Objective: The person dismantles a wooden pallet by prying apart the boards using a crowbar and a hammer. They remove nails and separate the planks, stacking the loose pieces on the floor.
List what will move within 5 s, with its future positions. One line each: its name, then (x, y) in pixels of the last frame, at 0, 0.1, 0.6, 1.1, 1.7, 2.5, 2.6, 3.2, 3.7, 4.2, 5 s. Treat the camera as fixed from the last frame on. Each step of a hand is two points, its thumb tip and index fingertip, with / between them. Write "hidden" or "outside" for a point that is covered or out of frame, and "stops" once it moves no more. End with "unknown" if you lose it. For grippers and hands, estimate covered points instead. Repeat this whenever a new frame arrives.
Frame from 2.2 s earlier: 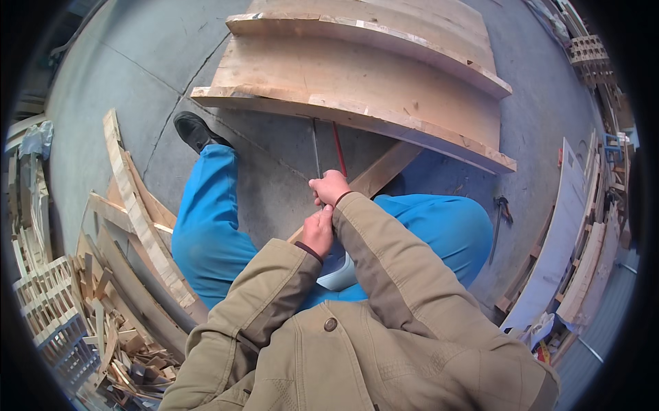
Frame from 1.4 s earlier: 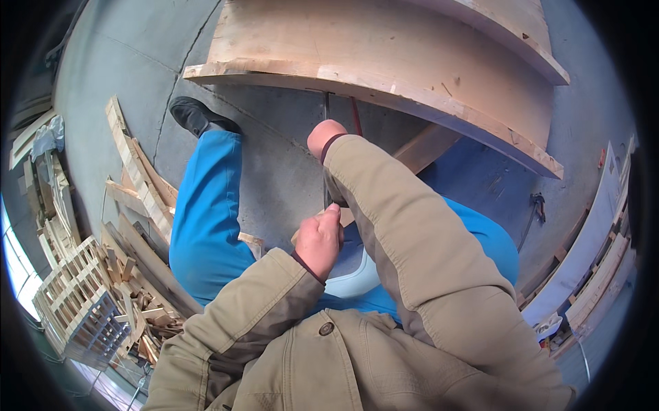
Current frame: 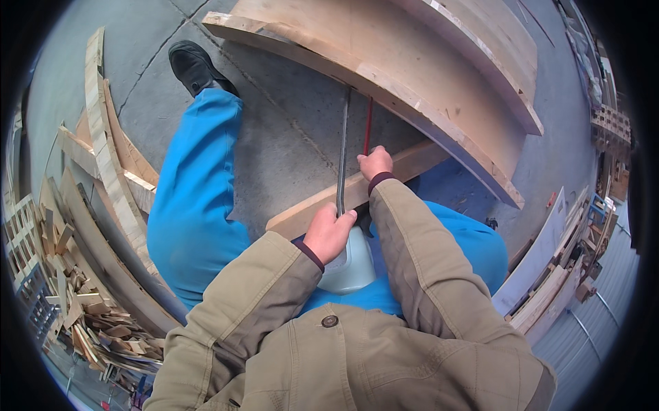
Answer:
dark steel crowbar: (342, 159) (342, 160) (342, 159) (341, 160) (340, 157) (319, 151) (318, 151) (318, 152) (319, 152) (321, 143) (324, 142)
red pry bar: (369, 127) (368, 126) (361, 124) (354, 116) stops
left hand: (349, 211)/(343, 219) (350, 215)/(341, 225) (350, 217)/(344, 224) (349, 219)/(344, 224) (345, 211)/(343, 215) (330, 208)/(328, 212) (331, 207)/(330, 210) (328, 211)/(328, 212) (331, 212)/(328, 211) (334, 200)/(332, 200) (341, 189)/(342, 196)
right hand: (360, 156)/(374, 152) (359, 154)/(371, 152) (357, 152)/(359, 150) (348, 143)/(351, 142) (351, 142)/(361, 139) (309, 158)/(310, 164) (309, 157)/(310, 163) (309, 160)/(310, 166) (309, 160)/(310, 166) (312, 150)/(313, 156) (320, 133)/(320, 151)

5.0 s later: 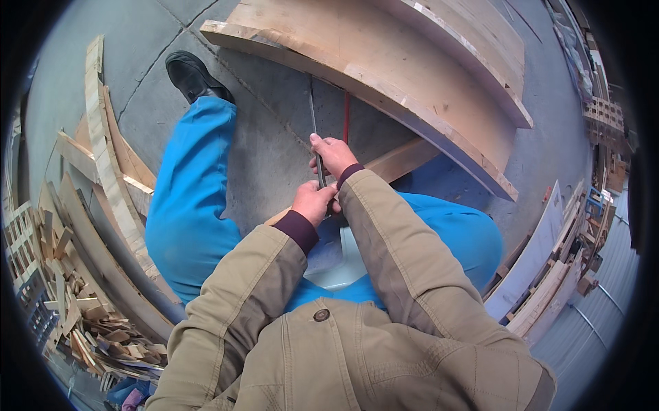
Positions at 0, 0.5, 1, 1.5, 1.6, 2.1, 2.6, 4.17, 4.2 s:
dark steel crowbar: (316, 142) (316, 144) (318, 144) (324, 141) (323, 135) (345, 120) (321, 135) (298, 141) (298, 143)
curved wooden pallet panel with ribs: (389, 53) (389, 53) (389, 53) (402, 50) (401, 50) (403, 54) (397, 53) (392, 60) (392, 60)
left hand: (334, 186)/(335, 193) (326, 184)/(334, 196) (331, 168)/(327, 186) (339, 173)/(327, 195) (340, 173)/(328, 194) (355, 141)/(344, 164) (331, 165)/(323, 182) (304, 176)/(298, 188) (304, 175)/(298, 188)
right hand: (312, 134)/(313, 151) (318, 158)/(311, 173) (347, 154)/(354, 154) (416, 125)/(432, 111) (425, 129)/(436, 116) (432, 118)/(429, 115) (431, 121)/(428, 117) (437, 131)/(434, 124) (437, 131)/(434, 125)

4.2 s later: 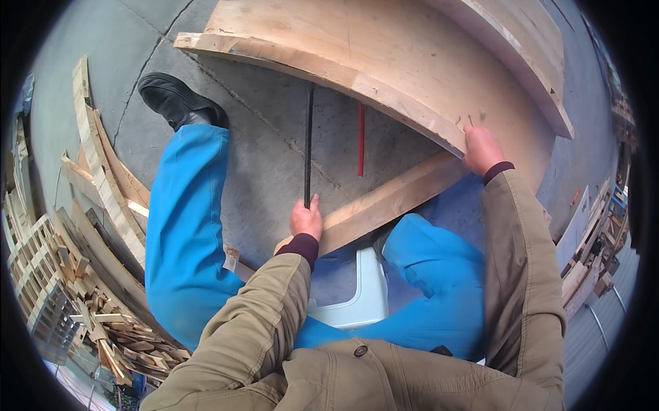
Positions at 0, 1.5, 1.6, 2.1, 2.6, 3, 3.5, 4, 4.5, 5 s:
dark steel crowbar: (308, 156) (312, 190) (312, 198) (355, 205) (554, 233) (584, 322) (501, 275) (478, 241) (482, 218) (493, 218)
curved wooden pallet panel with ribs: (417, 51) (414, 36) (424, 32) stops
left hand: (316, 196)/(310, 207) (310, 228)/(302, 242) (307, 237)/(299, 250) (315, 260)/(297, 264) (474, 288)/(466, 290) (506, 351)/(513, 345) (423, 312)/(428, 295) (417, 247)/(417, 232) (400, 251)/(398, 237) (413, 261)/(410, 248)
right hand: (472, 148)/(469, 140) (530, 170)/(536, 167) (537, 191)/(537, 191) (468, 239)/(465, 238) (534, 304)/(537, 276) (514, 372)/(514, 357) (478, 286)/(471, 286) (455, 266)/(452, 265) (465, 240)/(467, 238) (475, 242)/(467, 247)

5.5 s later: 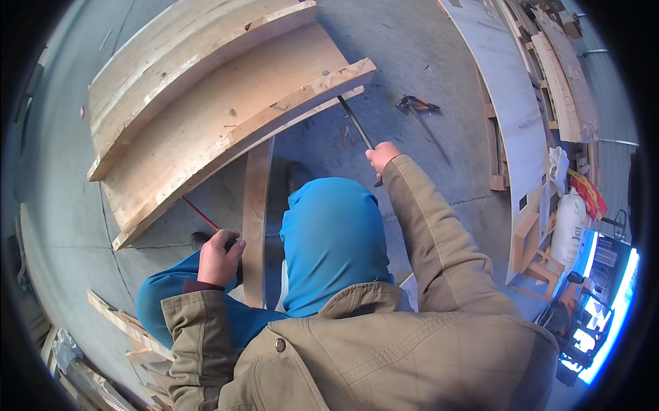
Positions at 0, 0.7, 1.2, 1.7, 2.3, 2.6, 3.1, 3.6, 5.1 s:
dark steel crowbar: (359, 129) (341, 147) (322, 142) (338, 135) (248, 191) (261, 194) (251, 193) (245, 194) (239, 200)
left hand: (242, 244)/(236, 237) (246, 246)/(240, 239) (238, 254)/(231, 248) (242, 274)/(233, 261) (255, 300)/(243, 287) (257, 311)/(243, 295) (240, 298)/(227, 281) (235, 307)/(223, 291) (230, 290)/(220, 277)
right hand: (367, 151)/(371, 159) (362, 177)/(371, 179) (371, 192)/(378, 189) (402, 151)/(410, 135) (299, 214)/(307, 201) (298, 212)/(307, 201) (279, 211)/(289, 207) (272, 215)/(283, 208) (261, 213)/(271, 210)

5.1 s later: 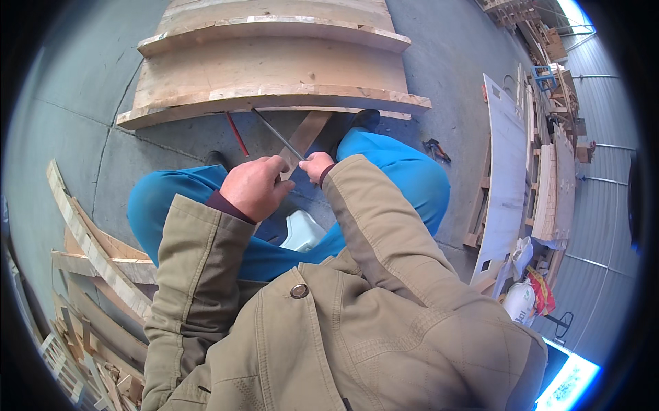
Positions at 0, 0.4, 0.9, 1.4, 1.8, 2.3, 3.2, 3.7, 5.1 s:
dark steel crowbar: (285, 142) (289, 140) (281, 137) (266, 118) (272, 151) (279, 149) (266, 141) (274, 137) (267, 136)
left hand: (287, 187)/(282, 172) (287, 196)/(282, 177) (270, 203)/(264, 182) (268, 196)/(261, 180) (278, 190)/(271, 176) (287, 186)/(281, 174) (290, 196)/(284, 182) (288, 199)/(284, 182) (276, 152)/(283, 167)
right hand: (300, 162)/(306, 165) (308, 163)/(312, 169) (300, 157)/(309, 164) (297, 130)/(299, 137) (307, 187)/(310, 187) (303, 185)/(309, 186) (283, 170)/(292, 171) (287, 162)/(298, 160) (277, 162)/(285, 158)

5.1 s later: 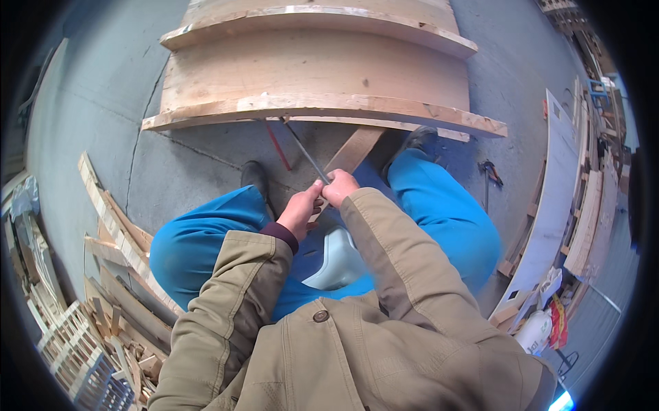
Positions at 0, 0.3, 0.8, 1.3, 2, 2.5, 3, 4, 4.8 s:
dark steel crowbar: (310, 157) (307, 156) (311, 160) (305, 156) (302, 159) (297, 185) (281, 187) (247, 168) (237, 164)
left hand: (319, 183)/(325, 195) (327, 175)/(337, 181) (328, 178)/(336, 184) (329, 179)/(335, 187) (326, 189)/(329, 191) (322, 233)/(321, 230) (311, 225)/(311, 223) (278, 196)/(279, 197) (255, 182)/(260, 191)
right hand: (320, 188)/(329, 180) (323, 185)/(325, 174) (425, 117)/(426, 126) (485, 122)/(477, 139) (488, 114)/(473, 124) (485, 113)/(474, 119) stops

